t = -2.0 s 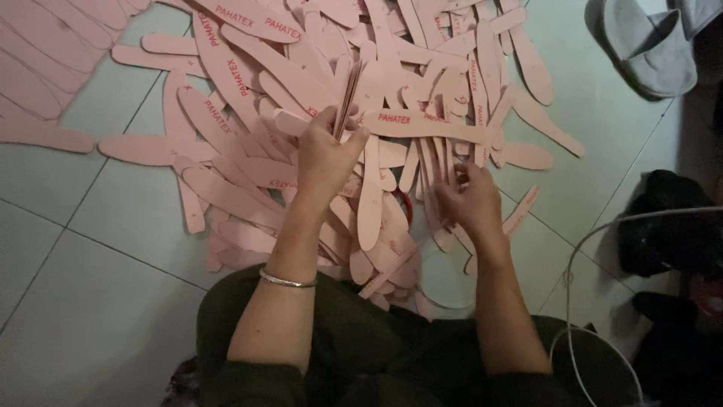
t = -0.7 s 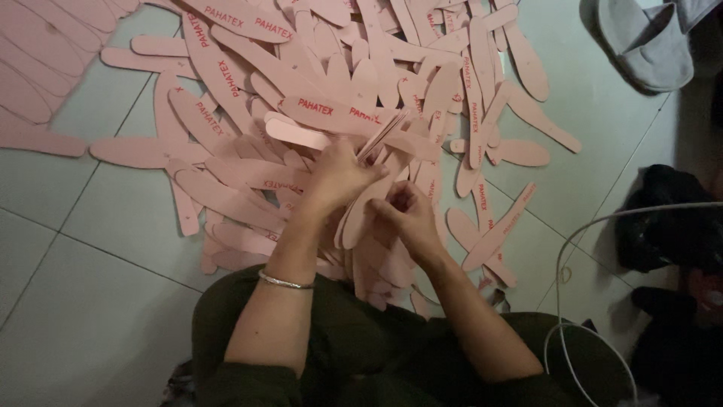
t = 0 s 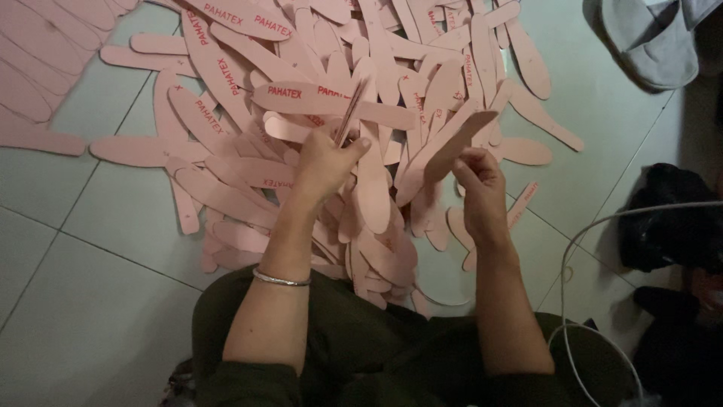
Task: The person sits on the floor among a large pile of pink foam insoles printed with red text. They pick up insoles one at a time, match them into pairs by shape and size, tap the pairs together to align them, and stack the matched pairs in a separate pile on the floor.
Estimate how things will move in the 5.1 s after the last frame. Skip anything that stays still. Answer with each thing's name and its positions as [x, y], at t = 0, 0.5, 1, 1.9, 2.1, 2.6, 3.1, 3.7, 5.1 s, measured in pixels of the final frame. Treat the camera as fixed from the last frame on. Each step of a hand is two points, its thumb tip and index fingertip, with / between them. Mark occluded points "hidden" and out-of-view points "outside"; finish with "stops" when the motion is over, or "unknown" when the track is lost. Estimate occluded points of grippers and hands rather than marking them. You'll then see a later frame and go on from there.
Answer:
stack of pink insoles: [343, 133] [369, 150] [372, 156] [363, 147] [379, 150] [401, 172] [357, 146] [337, 169] [334, 355]
pink foam insole: [454, 153] [425, 155] [406, 172] [423, 168] [415, 175] [409, 172] hidden hidden hidden
pink foam insole: hidden hidden hidden hidden hidden hidden hidden [466, 150] [394, 344]
pink foam insole: hidden hidden hidden hidden hidden hidden hidden [480, 124] [418, 297]
left hand: [367, 141]/[361, 138] [402, 152]/[398, 148] [410, 161]/[400, 150] [365, 112]/[398, 136] [358, 125]/[407, 147] [415, 152]/[442, 167] [371, 114]/[378, 131] [357, 148]/[359, 146] [371, 347]/[369, 330]
right hand: [458, 162]/[459, 154] [431, 179]/[444, 169] [409, 191]/[409, 159] [424, 189]/[424, 154] [427, 198]/[426, 173] [415, 188]/[417, 178] [408, 174]/[430, 141] [460, 163]/[460, 154] [437, 349]/[420, 325]

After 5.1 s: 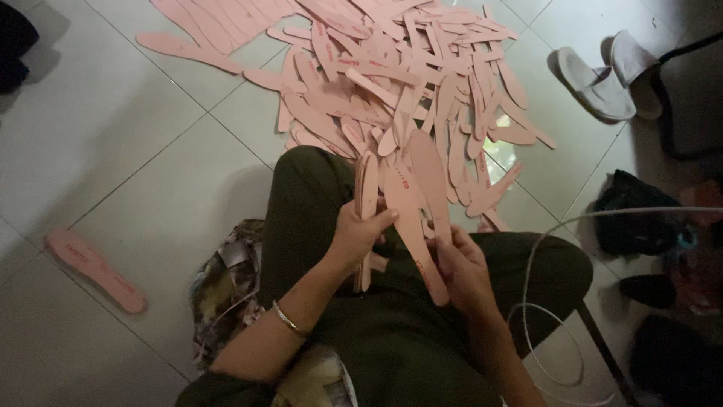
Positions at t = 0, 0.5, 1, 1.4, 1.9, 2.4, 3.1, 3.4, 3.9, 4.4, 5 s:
stack of pink insoles: [365, 220] [355, 223] [351, 225] [351, 224] [357, 227] [346, 222] [339, 222] [338, 222] [335, 223] [335, 224] [319, 216]
pink foam insole: [411, 226] [401, 230] [398, 230] [397, 230] [398, 226] [390, 227] [380, 224] [379, 224] [377, 226] [376, 226] [383, 216]
pink foam insole: [433, 192] [417, 199] [415, 204] [414, 203] [422, 201] [428, 200] [428, 206] [426, 206] [425, 207] [422, 207] [421, 172]
left hand: [395, 211]/[394, 208] [383, 213]/[382, 211] [379, 214]/[380, 211] [380, 213]/[378, 209] [376, 210]/[380, 210] [370, 205]/[367, 208] [363, 204]/[363, 205] [361, 203]/[362, 205] [359, 205]/[361, 204] [358, 205]/[358, 204] [338, 194]/[345, 196]
right hand: [444, 236]/[432, 225] [431, 247]/[418, 231] [421, 256]/[417, 235] [417, 257]/[414, 234] [414, 255]/[415, 236] [427, 252]/[421, 231] [414, 262]/[419, 237] [414, 263]/[418, 235] [413, 261]/[416, 235] [412, 261]/[415, 236] [435, 229]/[432, 205]

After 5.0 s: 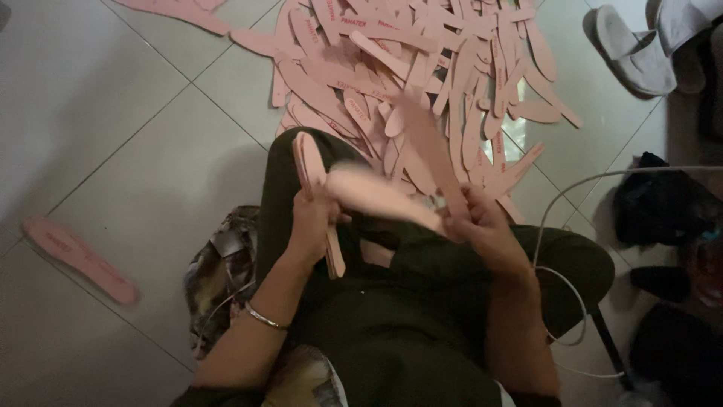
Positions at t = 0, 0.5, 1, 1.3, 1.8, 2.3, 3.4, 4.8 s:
stack of pink insoles: [320, 203] [368, 228] [364, 214] [372, 221] [362, 222] [354, 210] [362, 219] [317, 147]
pink foam insole: [390, 203] [405, 245] [409, 201] [412, 202] [420, 201] [378, 220] [387, 224] hidden
pink foam insole: [434, 156] [423, 139] hidden hidden hidden hidden hidden hidden
left hand: [340, 180]/[348, 181] [389, 249]/[394, 246] [393, 222]/[394, 215] [399, 232]/[399, 222] [388, 214]/[397, 216] [363, 201]/[390, 205] [382, 216]/[389, 205] [320, 125]/[332, 121]
right hand: [447, 220]/[445, 193] [463, 194]/[456, 179] [418, 220]/[429, 199] [401, 225]/[417, 199] [425, 221]/[425, 202] [396, 237]/[395, 221] [405, 233]/[405, 220] [362, 158]/[361, 128]

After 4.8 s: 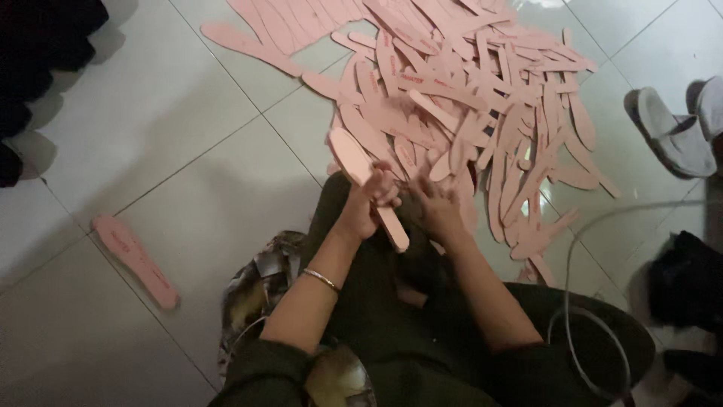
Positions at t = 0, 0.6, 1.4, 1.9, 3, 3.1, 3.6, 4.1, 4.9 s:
stack of pink insoles: [368, 189] [367, 194] [362, 196] [362, 195] [363, 199] [363, 199] [363, 198] [364, 191] [420, 110]
bunch of loose pink insoles: hidden [416, 159] [416, 150] [466, 121] [429, 110] [429, 111] [454, 87] [490, 121] [476, 115]
left hand: [375, 169]/[385, 166] [372, 177]/[384, 172] [366, 181]/[381, 176] [365, 180]/[379, 176] [366, 185]/[381, 181] [366, 185]/[381, 181] [368, 182]/[381, 179] [363, 167]/[381, 163] [442, 90]/[436, 101]
right hand: [404, 202]/[407, 174] [396, 190]/[420, 142] [413, 156]/[415, 126] [456, 156]/[463, 146] [417, 156]/[415, 102] [425, 136]/[422, 93] [473, 117]/[495, 72] [518, 173]/[549, 153] [501, 167]/[494, 167]

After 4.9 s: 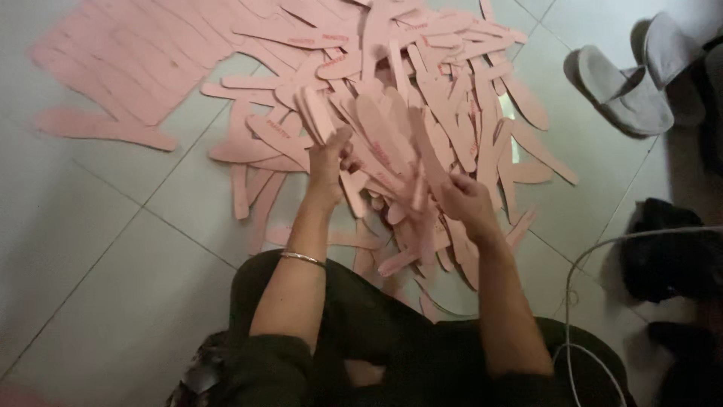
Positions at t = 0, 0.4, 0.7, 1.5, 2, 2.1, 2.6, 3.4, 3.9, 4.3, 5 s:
stack of pink insoles: [331, 150] [359, 159] [361, 158] [377, 173] [363, 157] [363, 158] [354, 149] [375, 164] [373, 161] [372, 161] [357, 160]
pink foam insole: [435, 164] [429, 194] [429, 189] [414, 201] [400, 171] [400, 172] [376, 170] hidden hidden hidden hidden
pink foam insole: hidden hidden hidden hidden hidden hidden hidden [436, 175] [407, 155] [403, 156] [396, 175]
pink foam insole: hidden hidden hidden hidden hidden hidden hidden hidden [417, 182] [415, 187] [421, 213]
left hand: [349, 123]/[347, 134] [386, 159]/[382, 164] [387, 162]/[382, 166] [407, 167]/[403, 177] [390, 155]/[387, 158] [389, 157]/[386, 159] [367, 152]/[361, 149] [396, 170]/[395, 160] [401, 161]/[405, 157] [399, 160]/[396, 164] [382, 154]/[378, 155]
right hand: [442, 183]/[435, 181] [454, 199]/[440, 185] [457, 194]/[451, 179] [432, 187]/[422, 183] [416, 198]/[410, 183] [416, 199]/[411, 187] [419, 203]/[440, 178] [428, 194]/[432, 188] [421, 186]/[422, 164] [410, 196]/[417, 162] [415, 198]/[421, 167]

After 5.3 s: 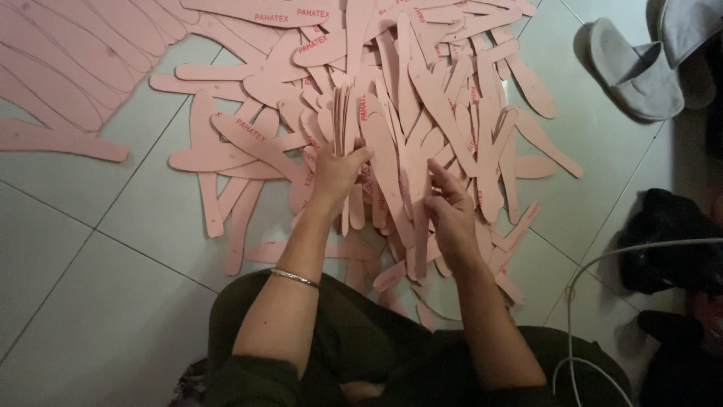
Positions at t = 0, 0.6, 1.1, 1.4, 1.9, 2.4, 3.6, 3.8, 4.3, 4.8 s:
stack of pink insoles: [341, 154] [341, 156] [349, 156] [363, 160] [413, 193] [386, 165] [410, 180] [407, 182] [407, 177] [412, 184]
pink foam insole: [389, 175] [382, 181] [379, 184] [376, 174] [370, 157] stops
pink foam insole: [419, 206] [420, 206] [419, 206] [426, 199] [424, 188] hidden hidden hidden hidden hidden
small bundle of pink insoles: hidden hidden hidden hidden hidden hidden [423, 180] [429, 173] [470, 154] [460, 165]
left hand: [369, 149]/[369, 148] [367, 149]/[366, 146] [373, 150]/[367, 146] [381, 144]/[388, 168] [423, 195]/[427, 205] [387, 158]/[400, 142] [412, 172]/[416, 162] [411, 172]/[416, 160] [409, 168]/[413, 157] [412, 178]/[415, 159]
right hand: [428, 200]/[431, 163] [430, 194]/[436, 162] [429, 193]/[431, 162] [443, 189]/[440, 173] [430, 190]/[441, 171] [397, 209]/[392, 187] [422, 203]/[419, 194] [430, 202]/[422, 198] [451, 184]/[439, 177] [420, 207]/[424, 202]

